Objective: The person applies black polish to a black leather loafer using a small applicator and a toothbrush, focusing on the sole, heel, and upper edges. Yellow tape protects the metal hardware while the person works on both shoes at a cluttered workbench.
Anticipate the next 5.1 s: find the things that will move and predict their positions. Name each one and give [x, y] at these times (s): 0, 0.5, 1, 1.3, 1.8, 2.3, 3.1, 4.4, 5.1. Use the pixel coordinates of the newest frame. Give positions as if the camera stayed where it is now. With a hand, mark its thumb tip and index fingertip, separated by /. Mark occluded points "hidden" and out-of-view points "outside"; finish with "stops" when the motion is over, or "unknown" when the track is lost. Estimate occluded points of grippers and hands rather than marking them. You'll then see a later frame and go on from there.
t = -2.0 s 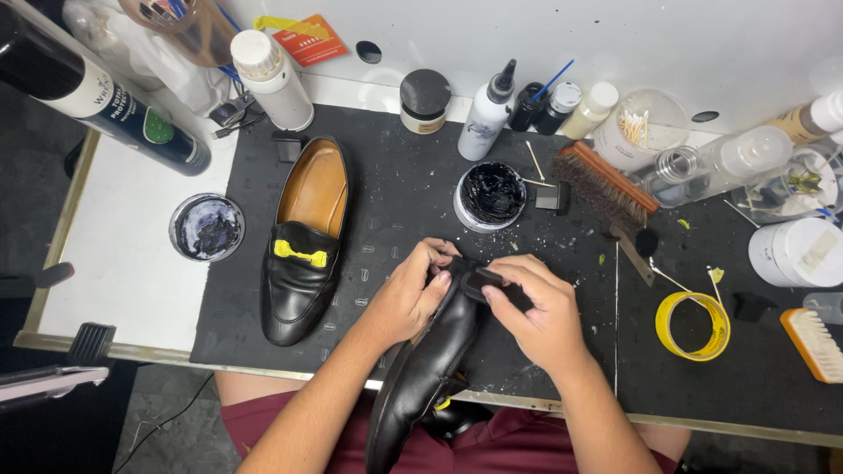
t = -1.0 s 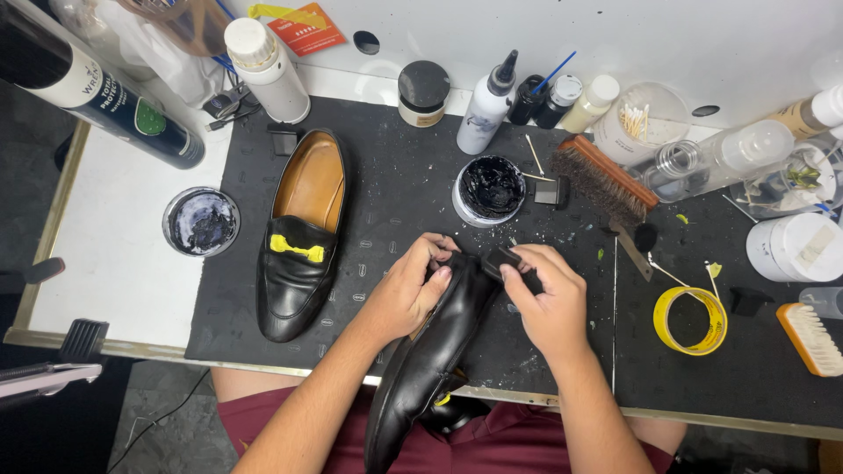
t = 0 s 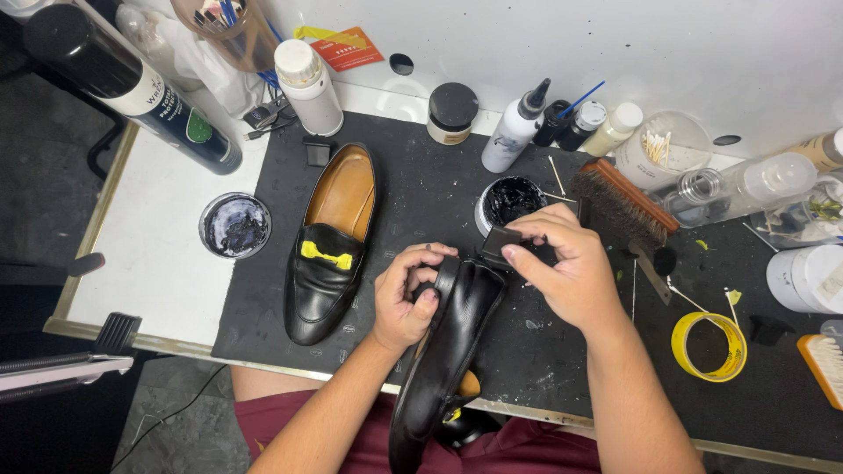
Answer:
small black polish applicator: [502, 246] [493, 258] [509, 263] [510, 267] [516, 274] [493, 308] [478, 323] [477, 323] [470, 338]
left hand: [436, 291]/[438, 255] [441, 289]/[443, 257] [445, 284]/[443, 251] [449, 283]/[444, 251] [453, 285]/[448, 252] [465, 281]/[456, 254] [469, 285]/[461, 263] [473, 286]/[465, 269] [476, 287]/[467, 268]
right hand: [507, 253]/[507, 236] [503, 266]/[504, 241] [514, 275]/[521, 249] [516, 279]/[520, 256] [519, 286]/[528, 266] [500, 321]/[504, 304] [489, 334]/[490, 315] [491, 336]/[490, 317] [479, 346]/[475, 327]

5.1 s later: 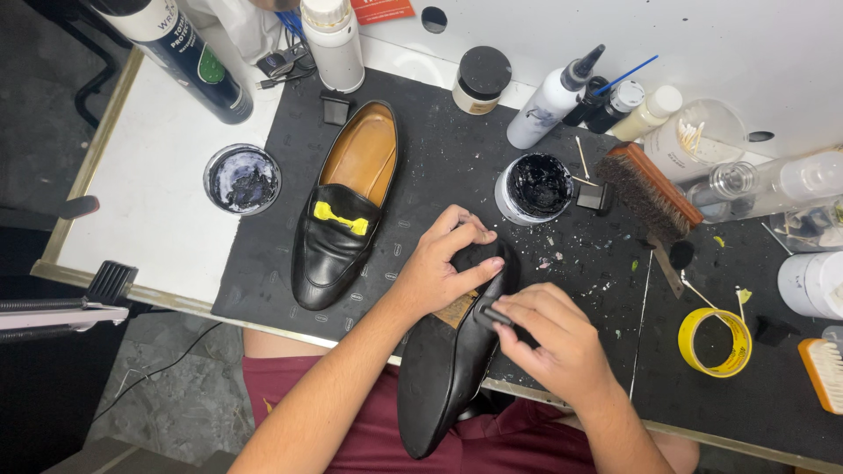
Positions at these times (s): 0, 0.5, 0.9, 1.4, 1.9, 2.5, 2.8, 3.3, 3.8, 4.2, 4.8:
black leather loafer with yellow tape: [450, 344] [451, 344] [451, 344] [465, 330] stops
small black polish applicator: [494, 313] [495, 311] [489, 321] [567, 282] stops
cotton swab: hidden hidden hidden hidden hidden [715, 106] [642, 220] [535, 319] [521, 316] [522, 320] [538, 307]
left hand: [498, 263]/[488, 243] [501, 265]/[490, 243] [498, 267]/[487, 243] [479, 247]/[465, 222] [470, 224]/[484, 213] [464, 243]/[487, 212] [464, 278]/[494, 218] [484, 291]/[496, 215] [486, 292]/[496, 222] stops
right hand: [499, 323]/[498, 303] [502, 323]/[505, 306] [495, 332]/[498, 313] [574, 299]/[591, 264] [704, 140]/[704, 122] [722, 125]/[726, 102] [651, 224]/[655, 215] [533, 327]/[550, 322] [518, 319]/[538, 325] [519, 325]/[538, 329] [535, 313]/[554, 310]

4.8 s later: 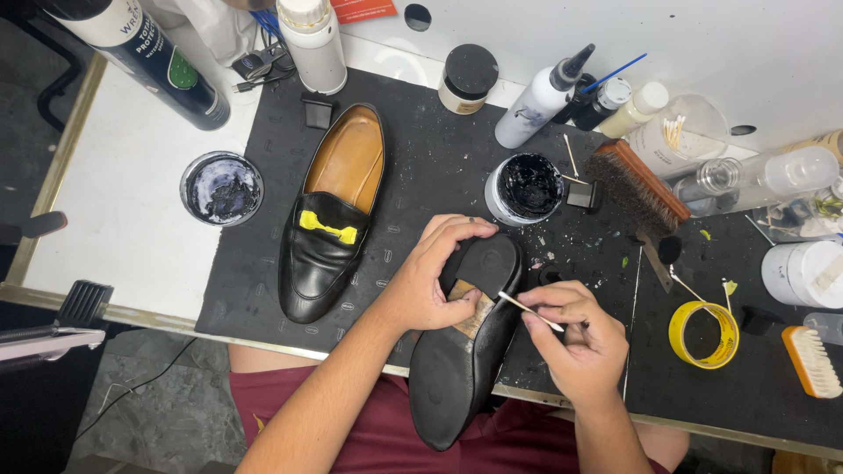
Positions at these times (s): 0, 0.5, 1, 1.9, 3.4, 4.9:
small black polish applicator: [552, 275] [552, 275] [552, 275] [552, 275] [552, 275] [497, 329]
cotton swab: [529, 311] [539, 303] [504, 281] [528, 318] hidden [633, 313]
left hand: [472, 296]/[489, 231] [475, 297]/[489, 235] [478, 299]/[490, 233] [476, 296]/[488, 232] [493, 317]/[501, 217] [478, 286]/[481, 203]
right hand: [527, 317]/[546, 314] [531, 307]/[537, 295] [511, 293]/[514, 278] [520, 325]/[523, 316] [599, 314]/[615, 291] [500, 345]/[499, 323]

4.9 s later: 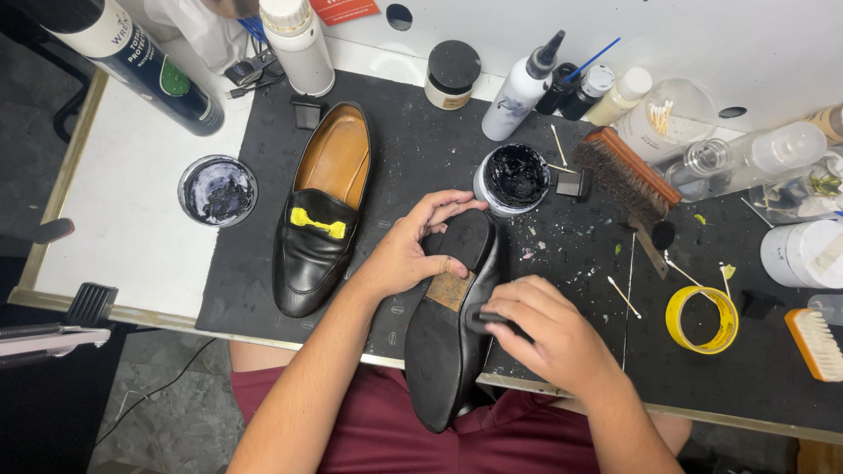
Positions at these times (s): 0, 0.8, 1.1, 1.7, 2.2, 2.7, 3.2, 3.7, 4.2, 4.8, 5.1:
small black polish applicator: [486, 319] [492, 304] [484, 350] [482, 357] [486, 343] [482, 370] [500, 294] [480, 298] [518, 290] [507, 287] [537, 274]
right hand: [488, 333]/[486, 312] [492, 322]/[495, 305] [494, 364]/[492, 345] [490, 369]/[491, 351] [494, 354]/[497, 337] [486, 374]/[494, 360] [506, 307]/[510, 288] [488, 316]/[484, 294] [524, 299]/[515, 279] [510, 301]/[512, 280] [538, 283]/[547, 245]

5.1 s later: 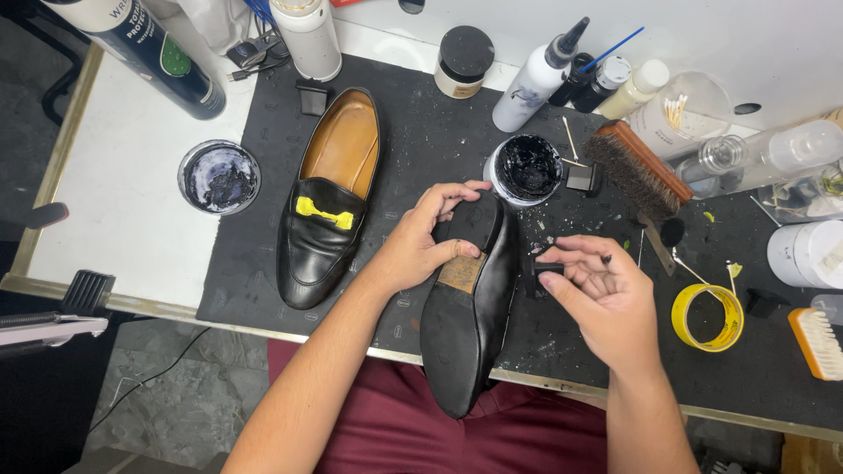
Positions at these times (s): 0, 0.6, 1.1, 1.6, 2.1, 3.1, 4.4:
small black polish applicator: [545, 267] [494, 286] [559, 205] [531, 162] [512, 284] [502, 296] [501, 268]
right hand: [547, 277]/[557, 238] [498, 304]/[499, 281] [557, 220]/[568, 194] [533, 167]/[531, 142] [518, 296]/[519, 271] [504, 306]/[499, 287] [512, 283]/[514, 265]

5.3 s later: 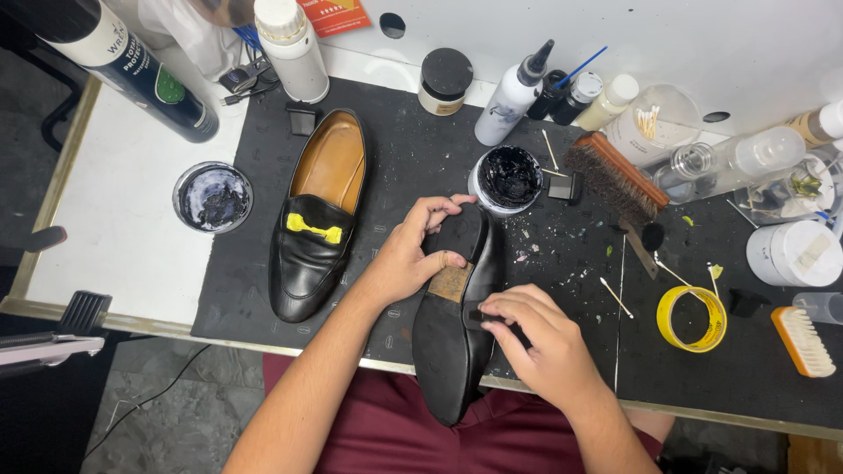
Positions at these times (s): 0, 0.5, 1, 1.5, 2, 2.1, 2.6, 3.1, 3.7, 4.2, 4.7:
small black polish applicator: [479, 316] [488, 283] [490, 366] [485, 320] [487, 361] [497, 328] [494, 375] [507, 247] [510, 261] [497, 320] [533, 229]
right hand: [490, 327]/[491, 310] [494, 294]/[499, 277] [499, 375]/[502, 360] [492, 329]/[493, 312] [501, 369]/[503, 354] [499, 337]/[507, 323] [502, 379]/[508, 366] [511, 254]/[524, 240] [514, 270]/[523, 256] [508, 327]/[512, 316] [533, 240]/[548, 224]

